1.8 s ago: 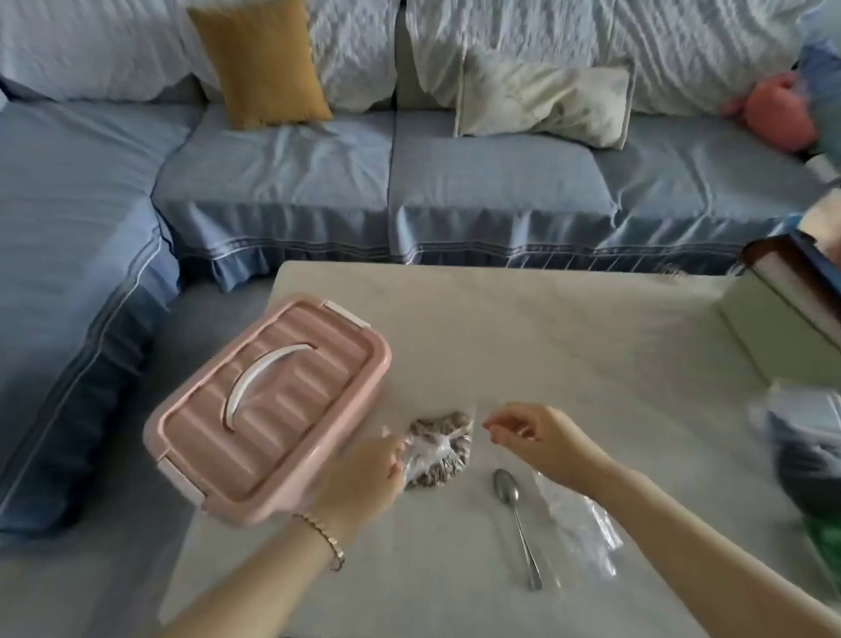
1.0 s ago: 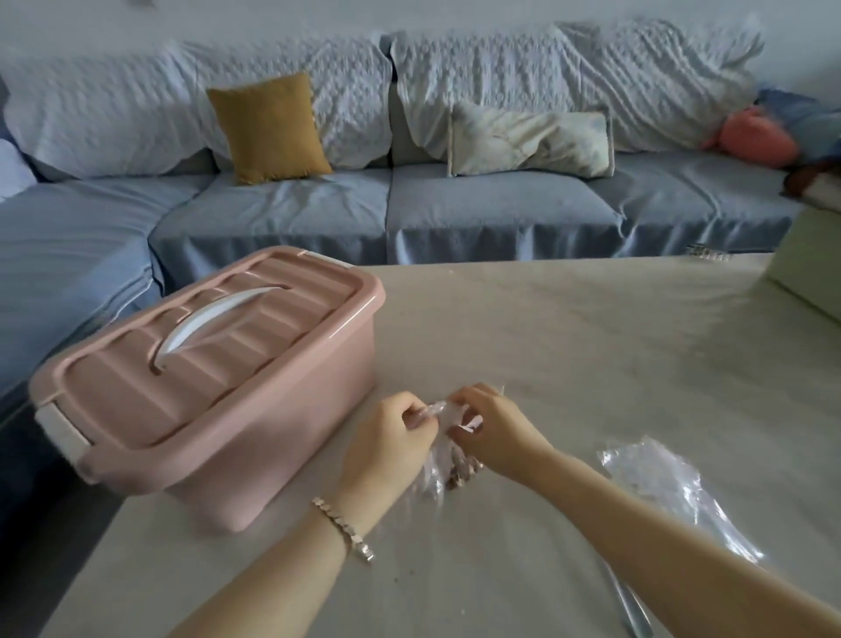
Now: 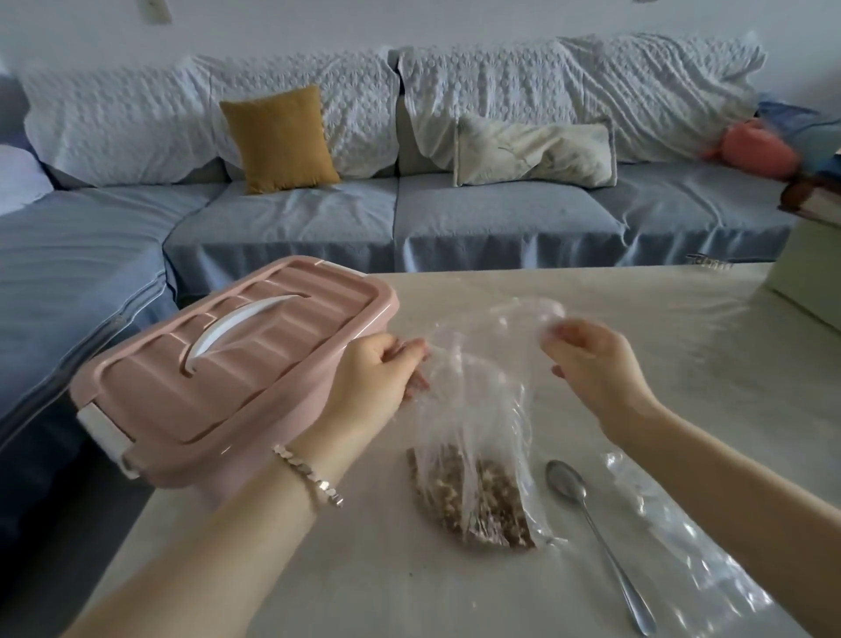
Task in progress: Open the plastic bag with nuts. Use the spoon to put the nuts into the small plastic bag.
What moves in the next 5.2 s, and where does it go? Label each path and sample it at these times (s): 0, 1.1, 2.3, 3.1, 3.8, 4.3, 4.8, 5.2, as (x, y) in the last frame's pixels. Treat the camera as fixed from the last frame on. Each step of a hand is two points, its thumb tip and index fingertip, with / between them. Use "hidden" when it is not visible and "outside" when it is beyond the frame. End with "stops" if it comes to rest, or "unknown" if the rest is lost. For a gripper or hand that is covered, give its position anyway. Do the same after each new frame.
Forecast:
clear plastic bag of nuts: (476, 447) (483, 478) (483, 492) (475, 462) (474, 453) stops
small clear zip bag: hidden hidden hidden hidden (688, 538) (670, 497) (654, 478) (564, 498)
left hand: (421, 336)/(428, 359) (409, 386)/(399, 412) (421, 485)/(433, 459) (439, 474)/(462, 447) (536, 555)/(554, 556) (641, 531)/(628, 503) (533, 529)/(542, 514) (571, 512)/(564, 508)
right hand: (532, 330)/(529, 336) (507, 392)/(485, 396) (512, 524)/(491, 433) (548, 454)/(540, 433) (713, 579)/(725, 548) (675, 524)/(670, 491) (650, 502)/(640, 507) (585, 530)/(557, 518)

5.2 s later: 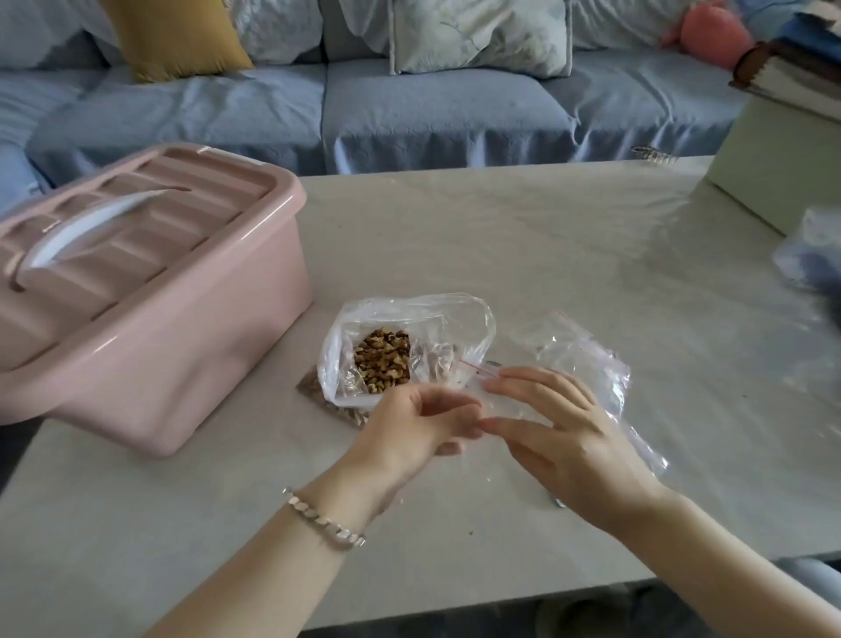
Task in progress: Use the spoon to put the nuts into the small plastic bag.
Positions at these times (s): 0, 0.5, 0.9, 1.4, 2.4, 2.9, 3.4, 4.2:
metal spoon: (535, 438) (535, 438) (535, 438) (535, 438) (535, 438) (535, 438) (535, 438) (535, 352)
small clear zip bag: (484, 392) (396, 418) (408, 428) (419, 455) (419, 453) (421, 457) (403, 462) (334, 437)
left hand: (490, 405)/(484, 402) (391, 407)/(380, 383) (424, 409)/(417, 450) (415, 429)/(422, 465) (463, 471)/(430, 413) (426, 466)/(421, 430) (428, 460)/(406, 438) (376, 432)/(349, 410)
right hand: (504, 420)/(476, 412) (432, 416)/(424, 409) (428, 436)/(402, 439) (404, 464)/(424, 439) (422, 444)/(400, 440) (415, 471)/(381, 434) (477, 425)/(462, 406) (566, 377)/(562, 397)

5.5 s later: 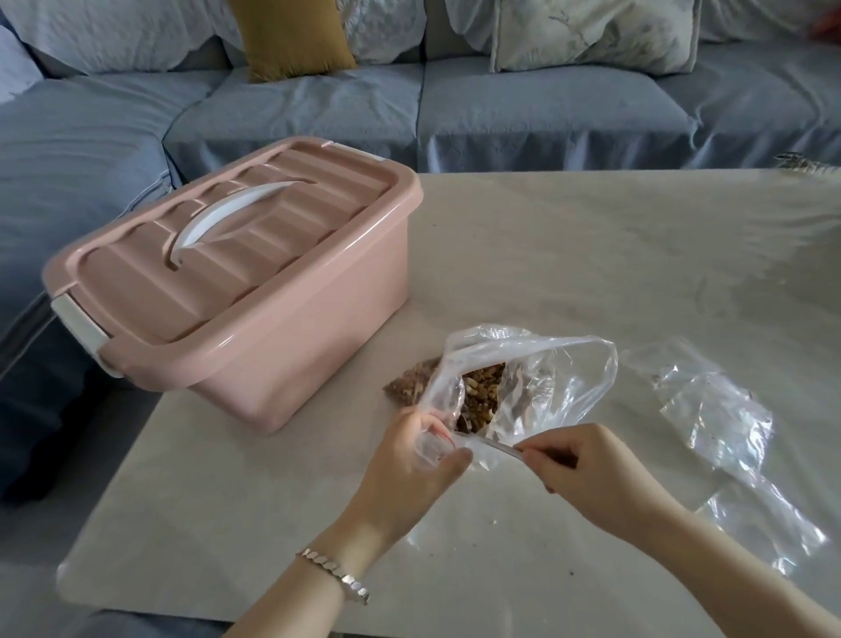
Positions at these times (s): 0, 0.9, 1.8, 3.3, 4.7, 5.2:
metal spoon: (502, 449) (611, 390) (581, 379) (551, 440) (557, 379) (596, 361)
small clear zip bag: (435, 450) (471, 417) (436, 431) (435, 437) (491, 415) (471, 413)
left hand: (484, 452)/(458, 440) (503, 416)/(479, 401) (472, 422)/(440, 413) (464, 431)/(437, 419) (527, 414)/(492, 388) (497, 408)/(470, 386)
right hand: (521, 449)/(507, 466) (665, 401)/(653, 411) (632, 368)/(599, 380) (593, 437)/(572, 438) (587, 336)/(566, 364) (646, 327)/(618, 349)

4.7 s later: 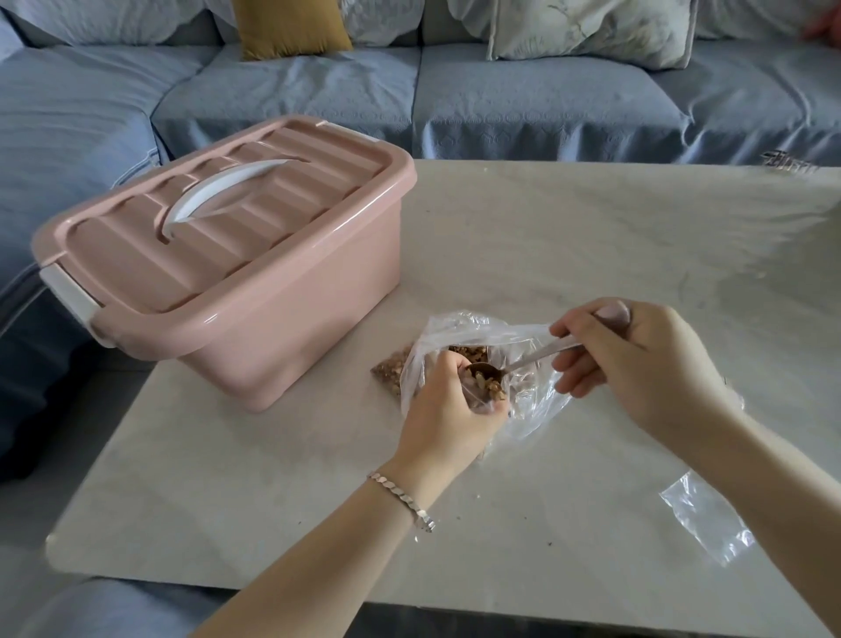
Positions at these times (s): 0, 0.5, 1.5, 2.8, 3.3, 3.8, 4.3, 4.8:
metal spoon: (541, 354) (578, 333) (524, 391) (589, 371) (589, 391) (569, 397) (534, 421) (535, 429)
small clear zip bag: (478, 392) (458, 390) (418, 407) (479, 385) (482, 391) (479, 407) (442, 396) (522, 403)
left hand: (513, 392)/(480, 366) (484, 386)/(458, 364) (442, 411)/(415, 390) (504, 381)/(477, 354) (500, 382)/(474, 337) (504, 402)/(484, 359) (476, 399)/(450, 375) (544, 407)/(519, 373)
right hand: (571, 314)/(550, 340) (626, 302)/(599, 323) (558, 392)/(540, 393) (656, 356)/(629, 367) (647, 380)/(607, 403) (614, 384)/(580, 402) (571, 418)/(559, 421) (512, 422)/(512, 427)

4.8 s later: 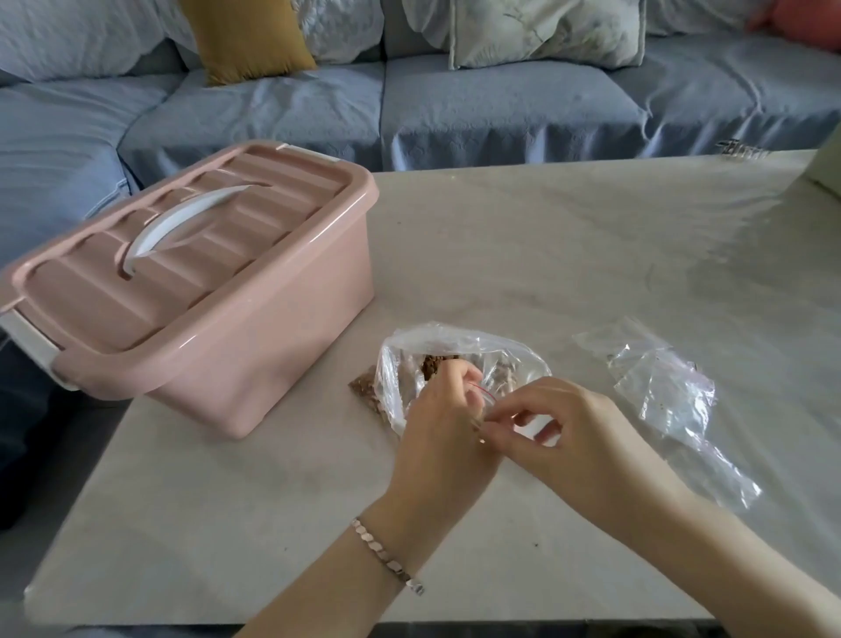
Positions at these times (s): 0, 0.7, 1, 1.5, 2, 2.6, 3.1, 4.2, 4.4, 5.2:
small clear zip bag: (484, 410) (546, 300) (563, 309) stops
small clear zip bag: (716, 476) (716, 476) (716, 476) (716, 492) (677, 445) (525, 439) (504, 485) (520, 482) (515, 481) (474, 488)
left hand: (514, 409)/(485, 379) (472, 415)/(481, 412) (483, 416)/(494, 419) (503, 442)/(515, 444) (589, 459)/(564, 413) (495, 439)/(514, 436) (483, 428)/(494, 413) (506, 445)/(514, 483) (502, 453)/(506, 482) (544, 539)/(503, 401)
right hand: (478, 429)/(477, 434) (570, 273)/(572, 280) (589, 290)/(594, 282) (701, 472)/(738, 480) (632, 447)/(659, 448) (528, 439)/(517, 442) (513, 462)/(510, 448) (494, 472)/(519, 482) (498, 463)/(500, 479) (490, 472)/(473, 476)

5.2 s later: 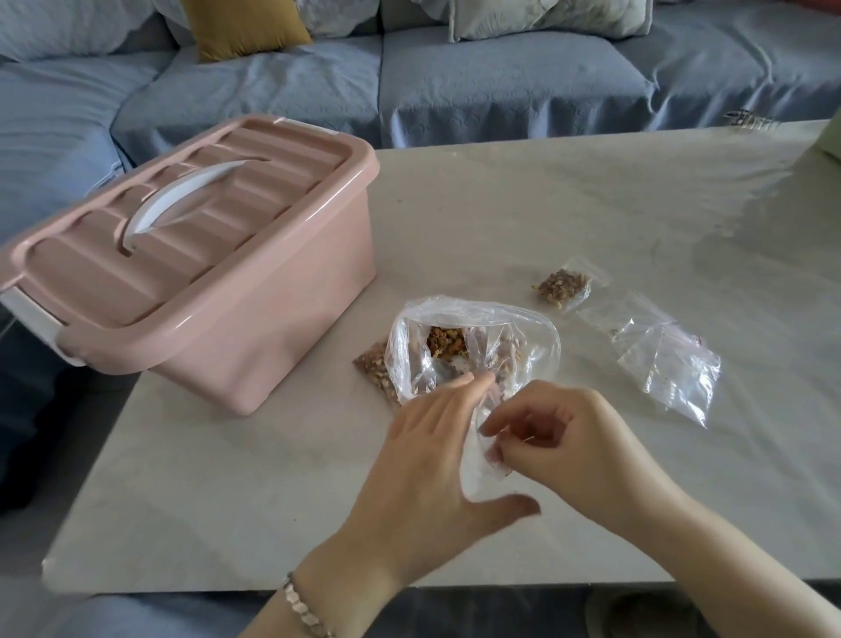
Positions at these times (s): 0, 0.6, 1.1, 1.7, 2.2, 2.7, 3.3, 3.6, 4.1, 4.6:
metal spoon: (453, 379) (453, 379) (453, 379) (508, 418) (507, 401) (511, 340) (520, 367) (509, 386) (521, 399) (555, 356)
small clear zip bag: (486, 447) (481, 440) (476, 453) (401, 413) (396, 383) (396, 389) (398, 395) (400, 399) (382, 397) (440, 366)
left hand: (553, 503)/(511, 372) (509, 468)/(488, 409) (495, 465)/(479, 414) (439, 414)/(408, 401) (419, 380)/(393, 372) (424, 385)/(397, 390) (432, 393)/(410, 395) (434, 391)/(416, 394) (417, 389)/(398, 383) (468, 360)/(447, 351)
right hand: (497, 442)/(481, 444) (457, 456)/(474, 474) (465, 453)/(428, 420) (541, 440)/(553, 434) (551, 426)/(544, 436) (558, 321)/(532, 330) (566, 379)/(540, 367) (559, 396)/(533, 392) (573, 385)/(543, 397) (624, 335)/(593, 350)

